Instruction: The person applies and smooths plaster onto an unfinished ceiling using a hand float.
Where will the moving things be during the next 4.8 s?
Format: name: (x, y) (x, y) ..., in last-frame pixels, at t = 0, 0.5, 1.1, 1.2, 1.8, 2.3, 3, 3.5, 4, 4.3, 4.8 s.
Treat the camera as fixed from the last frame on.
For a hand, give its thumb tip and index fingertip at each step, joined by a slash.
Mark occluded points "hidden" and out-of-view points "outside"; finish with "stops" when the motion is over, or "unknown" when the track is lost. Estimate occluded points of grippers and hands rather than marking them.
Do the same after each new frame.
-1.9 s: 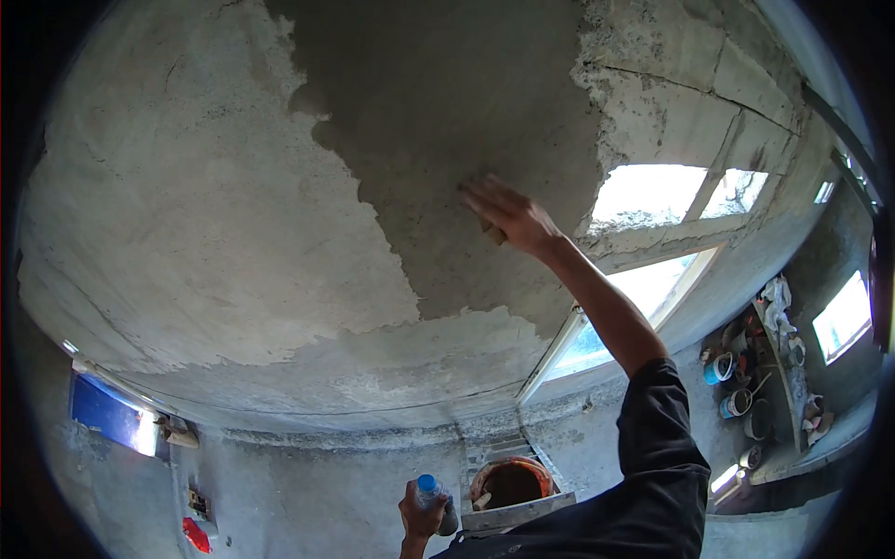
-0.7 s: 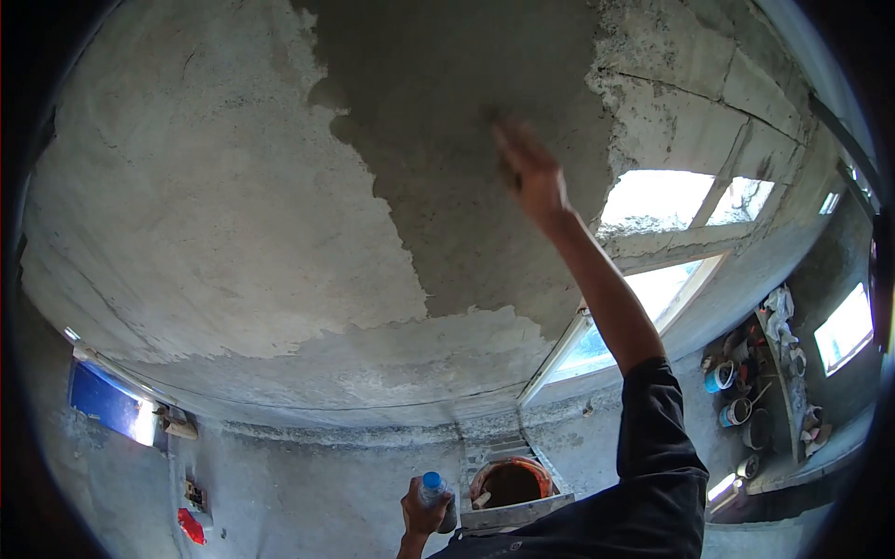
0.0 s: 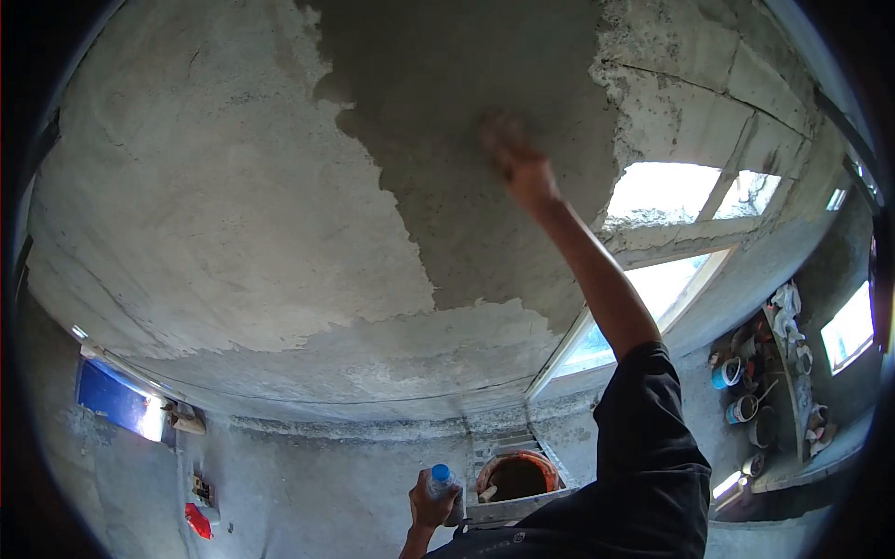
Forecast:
flat brown sponge float pad: (501, 151) (579, 80) (556, 83) (521, 182) (570, 157) (573, 116) (582, 146) (569, 156) (537, 172) (592, 63) (606, 94)
right hand: (493, 169)/(482, 139) (569, 89)/(566, 55) (550, 103)/(540, 70) (525, 182)/(505, 157) (571, 160)/(562, 127) (568, 121)/(580, 91) (573, 136)/(597, 111) (560, 157)/(584, 132) (550, 162)/(549, 130) (597, 87)/(596, 54) (615, 102)/(610, 98)

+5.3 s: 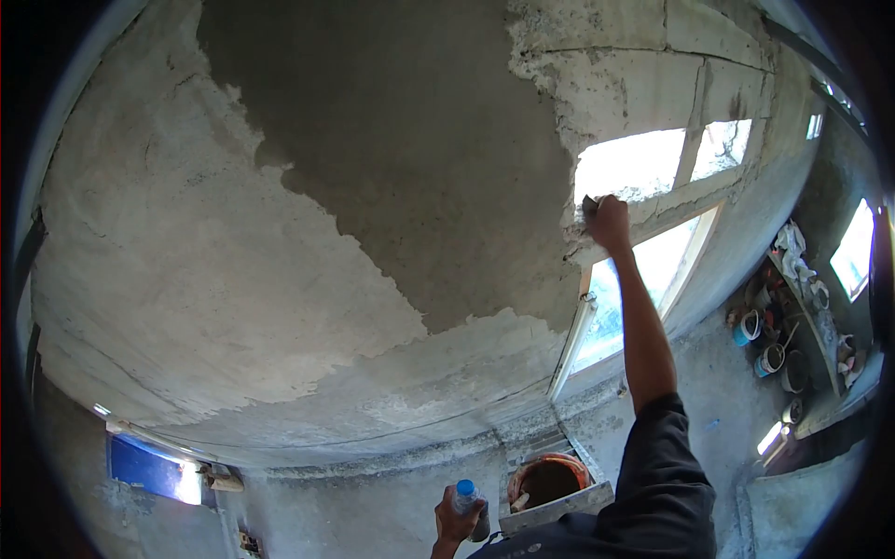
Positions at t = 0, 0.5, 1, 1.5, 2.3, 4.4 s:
flat brown sponge float pad: (592, 211) (505, 81) (516, 88) (522, 109) (522, 150) hidden
right hand: (582, 204)/(581, 199) (513, 89)/(507, 63) (520, 100)/(515, 81) (524, 114)/(514, 77) (521, 135)/(506, 114) (634, 503)/(634, 498)

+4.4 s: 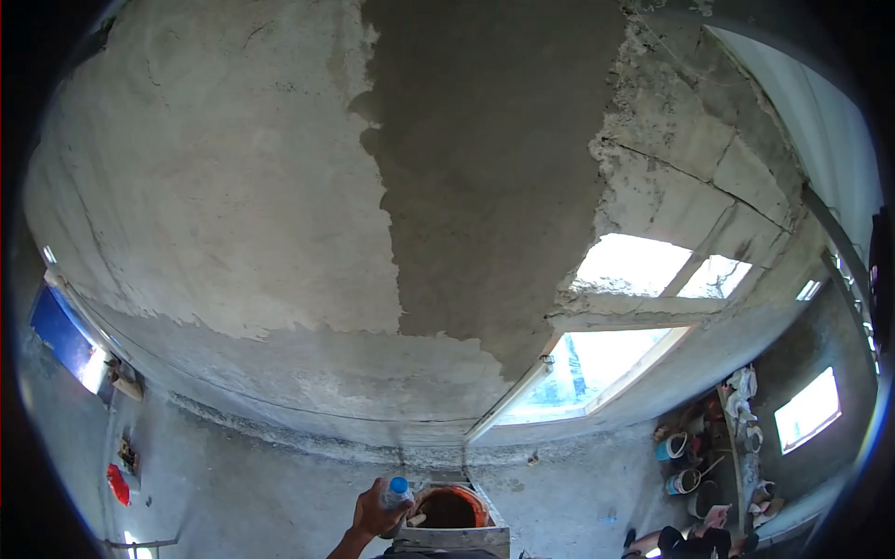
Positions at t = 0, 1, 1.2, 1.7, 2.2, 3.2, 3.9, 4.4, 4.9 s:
clear plastic water bottle with blue cap: (394, 503) (380, 506) (380, 508) (377, 529) (362, 490) (347, 516) (347, 509) (356, 507) (359, 508)
flat brown sponge float pad: hidden (475, 485) (443, 484) (417, 492) (398, 450) (559, 266) (591, 146) (582, 180) (551, 198)
left hand: (415, 503)/(391, 487) (396, 509)/(379, 486) (400, 504)/(389, 486) (410, 513)/(384, 507) (382, 481)/(367, 472) (347, 497)/(330, 496) (348, 490)/(332, 490) (358, 490)/(341, 491) (367, 494)/(347, 494)
right hand: outside/(523, 554) (477, 480)/(474, 478) (445, 476)/(440, 473) (417, 481)/(417, 479) (394, 444)/(392, 447) (562, 265)/(565, 258) (588, 154)/(599, 126) (579, 195)/(579, 162) (541, 203)/(541, 171)

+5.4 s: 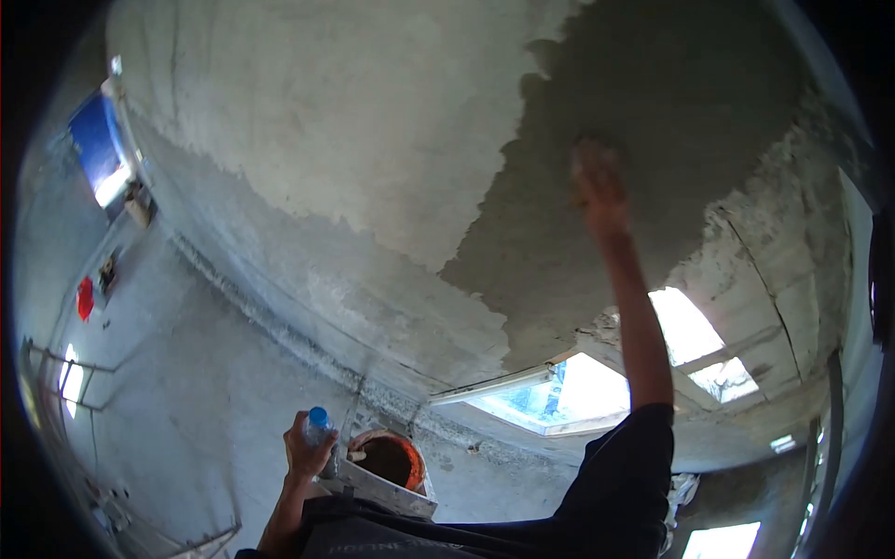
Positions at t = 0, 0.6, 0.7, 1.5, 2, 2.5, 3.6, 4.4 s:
clear plastic water bottle with blue cap: (322, 440) (329, 438) (330, 437) (342, 451) (346, 444) (335, 435) (324, 439) (317, 446)
flat brown sponge float pad: (585, 175) (564, 118) (555, 124) (360, 372) (378, 329) (593, 106) (567, 125) (543, 143)
left hand: (338, 432)/(316, 420) (343, 428)/(322, 417) (343, 424)/(325, 414) (348, 393)/(360, 419) (361, 403)/(362, 409) (345, 414)/(334, 403) (331, 441)/(324, 422) (320, 444)/(314, 426)
right hand: (572, 189)/(573, 160) (563, 129)/(550, 96) (559, 135)/(545, 103) (361, 370)/(357, 363) (379, 326)/(379, 315) (582, 118)/(599, 86) (562, 128)/(555, 97) (542, 133)/(544, 102)

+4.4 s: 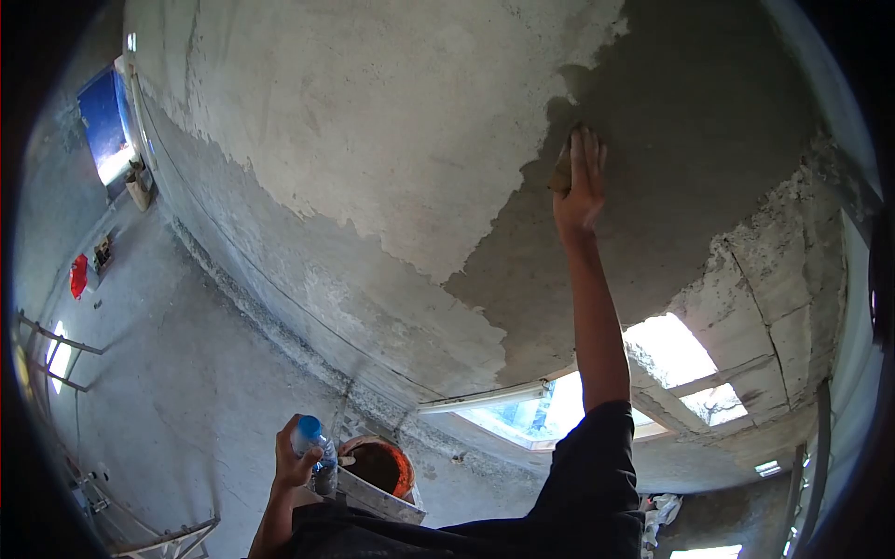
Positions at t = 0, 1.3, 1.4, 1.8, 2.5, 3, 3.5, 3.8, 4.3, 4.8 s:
clear plastic water bottle with blue cap: (316, 453) (316, 453) (315, 454) (319, 454) (319, 455) (322, 454) (322, 457) (322, 457) (328, 457) (341, 469)
flat brown sponge float pad: (565, 166) (555, 144) (548, 154) (582, 169) (553, 174) (591, 169) (589, 196) (550, 231) (503, 264) (380, 421)
left hand: (321, 452)/(313, 432) (321, 453)/(310, 436) (323, 454)/(310, 435) (326, 454)/(310, 434) (327, 455)/(316, 439) (329, 453)/(318, 439) (330, 455)/(316, 439) (331, 456)/(318, 438) (340, 452)/(326, 435) (386, 447)/(354, 442)
right hand: (563, 156)/(570, 127) (549, 149)/(545, 120) (546, 155)/(541, 127) (573, 172)/(580, 143) (540, 193)/(536, 156) (579, 181)/(581, 148) (575, 205)/(582, 170) (556, 233)/(558, 196) (506, 279)/(499, 252) (381, 417)/(377, 413)

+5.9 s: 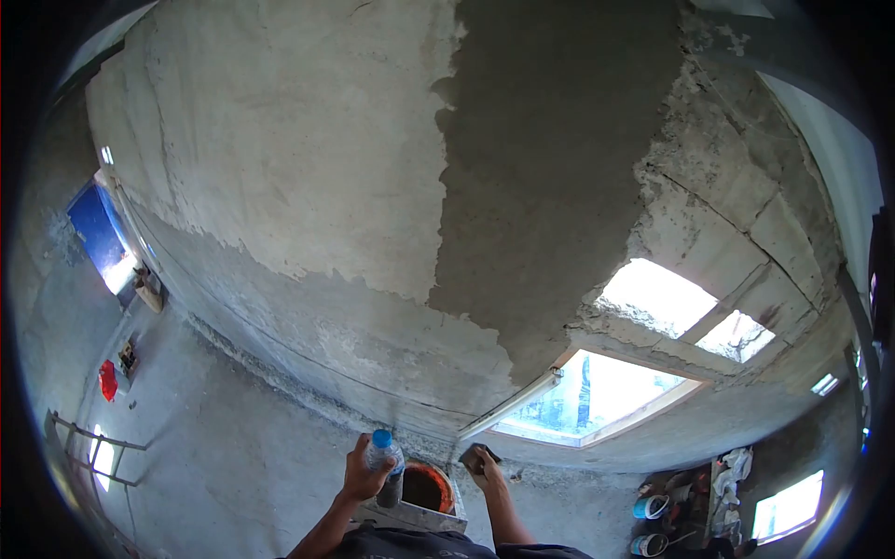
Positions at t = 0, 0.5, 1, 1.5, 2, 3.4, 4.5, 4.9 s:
clear plastic water bottle with blue cap: (386, 464) (340, 462) (333, 459) (336, 456) stops
flat brown sponge float pad: (478, 458) (505, 237) (495, 209) (496, 215) (463, 199) (451, 224) (508, 213) (481, 218)
left hand: (397, 460)/(380, 442) (343, 460)/(329, 446) (333, 456)/(318, 438) (339, 453)/(323, 438) (338, 445)/(313, 428) (334, 451)/(308, 429) (341, 448)/(317, 426) (344, 448)/(330, 434)
right hand: (478, 449)/(479, 446) (505, 240)/(504, 216) (493, 215)/(488, 187) (498, 220)/(491, 192) (469, 198)/(473, 173) (465, 218)/(464, 194) (498, 211)/(502, 184) (478, 218)/(469, 194)

